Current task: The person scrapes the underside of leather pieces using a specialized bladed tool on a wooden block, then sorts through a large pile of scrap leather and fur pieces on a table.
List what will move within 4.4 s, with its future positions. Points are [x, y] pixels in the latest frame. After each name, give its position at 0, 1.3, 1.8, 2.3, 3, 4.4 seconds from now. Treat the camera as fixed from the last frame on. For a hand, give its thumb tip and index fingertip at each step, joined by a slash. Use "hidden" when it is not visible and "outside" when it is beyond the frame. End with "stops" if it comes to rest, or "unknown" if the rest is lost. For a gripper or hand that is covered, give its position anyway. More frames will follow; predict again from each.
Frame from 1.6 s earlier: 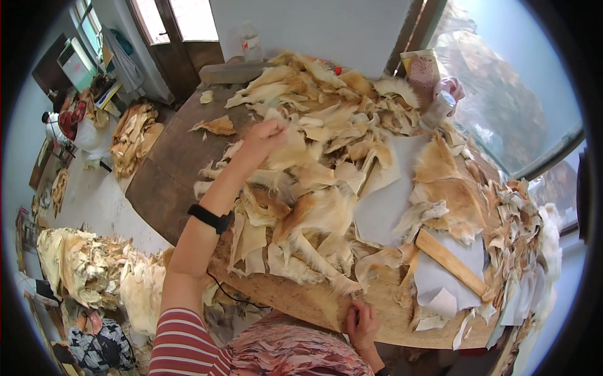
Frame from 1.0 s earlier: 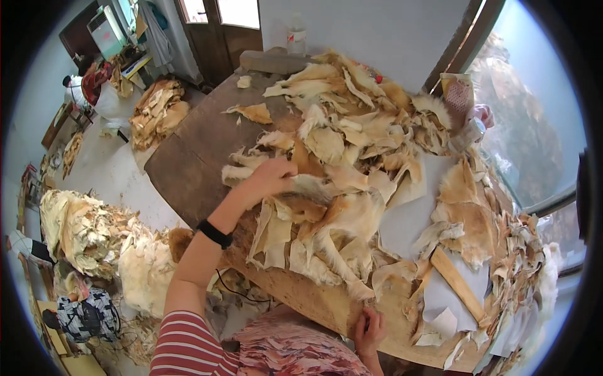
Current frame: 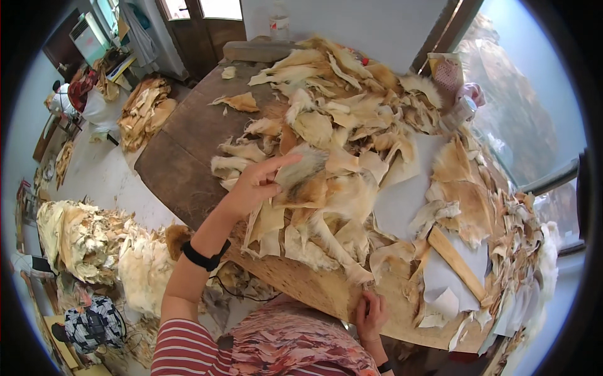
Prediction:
left hand: [279, 192]/[296, 153] [260, 229]/[252, 210] [176, 316]/[152, 318] [258, 304]/[219, 293] [303, 194]/[284, 151] [317, 86]/[314, 74]

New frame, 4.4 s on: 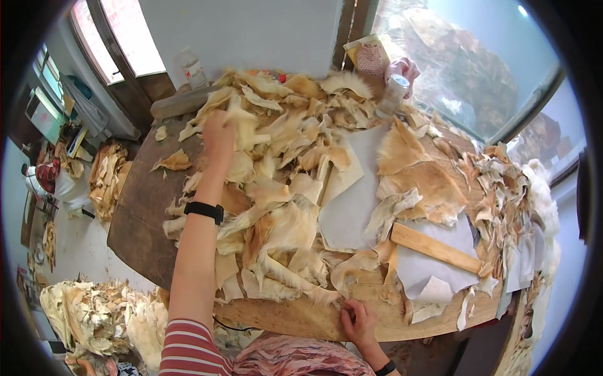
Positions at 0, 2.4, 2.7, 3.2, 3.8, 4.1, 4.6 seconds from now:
cream and tan fur piece: [241, 124] [307, 282] [255, 209] [226, 167] stops
tan fur piece with cream backing: hidden hidden hidden [289, 142] [281, 133] [287, 145] [302, 157]
left hand: [233, 125]/[228, 114] [297, 268]/[294, 245] [252, 208]/[243, 180] [308, 149]/[299, 133] [272, 137]/[275, 131] [274, 138]/[282, 134] [250, 139]/[243, 126]
right hand: [344, 311]/[347, 305] [332, 299]/[341, 280] [343, 303]/[350, 285] [360, 300]/[364, 291] [356, 299]/[359, 293] [361, 298]/[363, 294] [362, 298]/[364, 294]

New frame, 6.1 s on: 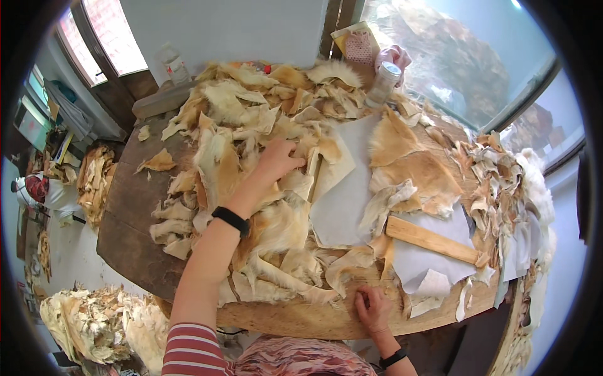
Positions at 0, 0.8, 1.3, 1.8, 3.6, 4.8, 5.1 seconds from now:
tan fur piece with cream backing: [290, 173] [262, 210] [267, 207] [257, 243] [365, 284] [402, 306] [403, 303]
left hand: [298, 152]/[291, 152] [232, 220]/[232, 217] [252, 225]/[238, 223] [246, 277]/[233, 273] [343, 297]/[352, 290] [380, 318]/[387, 315] [401, 316]/[408, 308]
right hand: [360, 294]/[361, 291] [360, 294]/[361, 291] [363, 292]/[363, 290] [362, 292]/[363, 289] [383, 306]/[374, 286] [442, 303]/[443, 299] [426, 299]/[424, 291]

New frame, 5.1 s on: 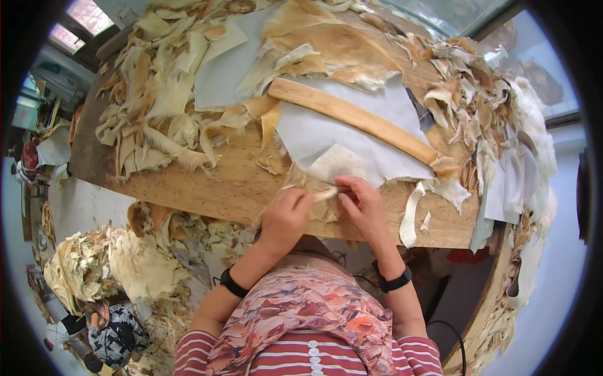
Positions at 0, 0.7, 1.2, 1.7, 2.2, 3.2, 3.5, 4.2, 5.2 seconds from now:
tan fur piece with cream backing: [318, 197] [326, 200] [315, 208] [133, 86] [138, 93] hidden hidden hidden hidden
left hand: [303, 207]/[309, 195] [313, 199]/[314, 192] [295, 210]/[290, 209] [148, 75]/[140, 66] [203, 44]/[197, 27] [209, 0]/outside [212, 1]/outside outside [209, 27]/[203, 24]
right hand: [345, 194]/[341, 180] [348, 192]/[345, 185] [347, 188]/[343, 190] [268, 188]/[270, 181] [264, 194]/[268, 187] [269, 204]/[271, 195] [265, 208]/[267, 198] [270, 201]/[272, 192] [265, 196]/[267, 190]

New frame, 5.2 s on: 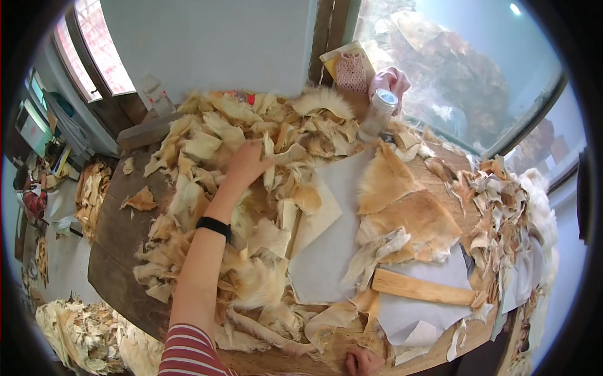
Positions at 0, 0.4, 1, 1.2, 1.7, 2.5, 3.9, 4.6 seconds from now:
hide scrap with long white fur fringe: [322, 102] [322, 102] [322, 102] [322, 102] [306, 99] [313, 103] hidden hidden
pale yellow hide piece: hidden hidden hidden hidden hidden hidden [392, 348] [405, 367]
left hand: [267, 159]/[258, 150] [232, 130]/[224, 122] [288, 146]/[288, 142] [274, 126]/[275, 121] [276, 99]/[276, 96] [292, 113]/[292, 102] [402, 348]/[401, 341] outside/[409, 365]
right hand: [349, 356]/[351, 352] [348, 356]/[350, 352] [346, 358]/[349, 352] [346, 358]/[349, 351] [345, 359]/[348, 354] [345, 359]/[348, 352] [423, 343]/[411, 344] [420, 370]/[420, 354]

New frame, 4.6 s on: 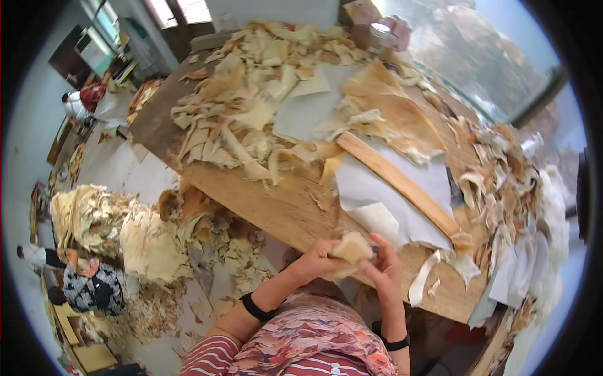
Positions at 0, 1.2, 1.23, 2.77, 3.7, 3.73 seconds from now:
pale yellow hide piece: [351, 252] [216, 82] [216, 82] hidden hidden hidden
cream fur scrap: hidden hidden hidden [256, 125] [245, 162] [247, 163]
left hand: [350, 265]/[357, 255] [209, 141]/[203, 129] [213, 138]/[207, 125] [239, 145]/[241, 137] [235, 161]/[244, 152] [236, 163]/[245, 153]
right hand: [365, 258]/[370, 238] [310, 219]/[310, 213] [310, 218]/[310, 213] [311, 220]/[310, 217] [307, 212]/[307, 210] [306, 213]/[307, 209]

